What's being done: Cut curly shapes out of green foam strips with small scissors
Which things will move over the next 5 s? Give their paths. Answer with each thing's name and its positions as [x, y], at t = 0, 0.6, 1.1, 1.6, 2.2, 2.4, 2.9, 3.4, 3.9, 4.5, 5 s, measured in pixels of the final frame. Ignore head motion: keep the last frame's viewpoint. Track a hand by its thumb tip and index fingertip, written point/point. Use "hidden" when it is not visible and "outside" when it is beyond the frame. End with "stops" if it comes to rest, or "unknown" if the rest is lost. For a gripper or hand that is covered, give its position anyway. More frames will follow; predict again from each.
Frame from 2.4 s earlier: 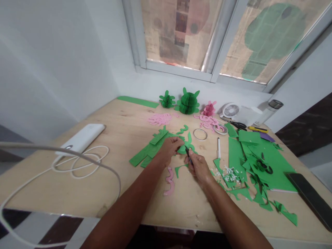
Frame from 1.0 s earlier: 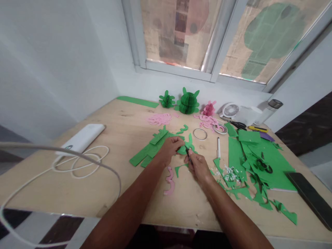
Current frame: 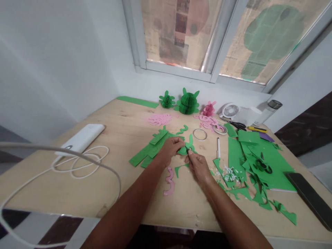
small black scissors: [189, 156] [191, 154] [190, 154] [190, 154] [191, 155] [191, 155] [190, 155] [190, 155] [189, 154] [198, 149] [206, 147]
left hand: [186, 144]/[182, 147] [191, 149]/[188, 146] [189, 142]/[185, 146] [189, 142]/[186, 148] [189, 143]/[186, 149] [189, 144]/[187, 149] [188, 143]/[186, 149] [189, 143]/[186, 149] [188, 144]/[186, 148] [186, 139]/[182, 139] [192, 146]/[188, 146]
right hand: [189, 150]/[187, 162] [192, 148]/[189, 160] [191, 149]/[188, 160] [192, 148]/[188, 161] [191, 148]/[189, 161] [192, 148]/[188, 160] [191, 148]/[188, 161] [191, 149]/[189, 162] [188, 152]/[187, 163] [191, 150]/[191, 152] [198, 147]/[199, 151]

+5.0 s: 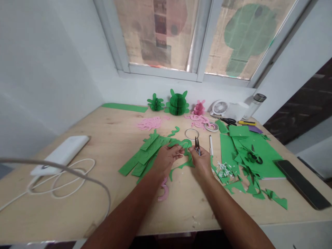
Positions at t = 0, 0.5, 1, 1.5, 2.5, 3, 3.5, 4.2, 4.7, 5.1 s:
small black scissors: [198, 146] [196, 146] [197, 146] [196, 146] [183, 151] [183, 151] [184, 150] [184, 150] [184, 151] [188, 146]
curly green foam piece: [184, 145] [184, 146] [183, 146] [184, 147] [181, 140] stops
right hand: [189, 147]/[191, 151] [188, 149]/[190, 152] [189, 148]/[190, 151] [188, 149]/[190, 152] [183, 151]/[180, 159] [184, 149]/[181, 159] [184, 149]/[181, 159] [184, 149]/[181, 158] [184, 149]/[182, 159] [189, 147]/[185, 154]

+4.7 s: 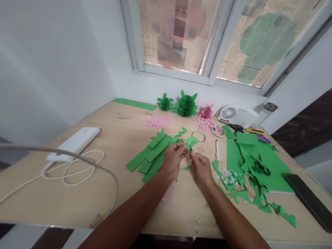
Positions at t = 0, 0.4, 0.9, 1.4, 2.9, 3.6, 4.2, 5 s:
small black scissors: [192, 153] [196, 149] [209, 149] [216, 146] [272, 174] [217, 188] [254, 179] [227, 188]
curly green foam piece: [191, 142] [190, 141] [193, 148] [187, 150] [189, 155] stops
thin green foam offcut: [186, 169] [186, 169] [186, 169] [186, 169] [222, 170] hidden hidden hidden
curly pink foam template: [169, 194] [169, 194] [169, 194] [169, 194] [169, 194] [174, 185] [195, 184] [187, 179]
left hand: [189, 145]/[186, 147] [189, 144]/[185, 147] [192, 149]/[189, 151] [180, 151]/[181, 149] [209, 170]/[211, 168] [175, 211]/[175, 191] [191, 198]/[193, 181] [185, 189]/[183, 174]
right hand: [192, 151]/[189, 161] [198, 149]/[192, 157] [201, 147]/[200, 152] [211, 145]/[207, 149] [266, 166]/[255, 168] [211, 181]/[206, 183] [251, 168]/[246, 169] [224, 180]/[219, 178]

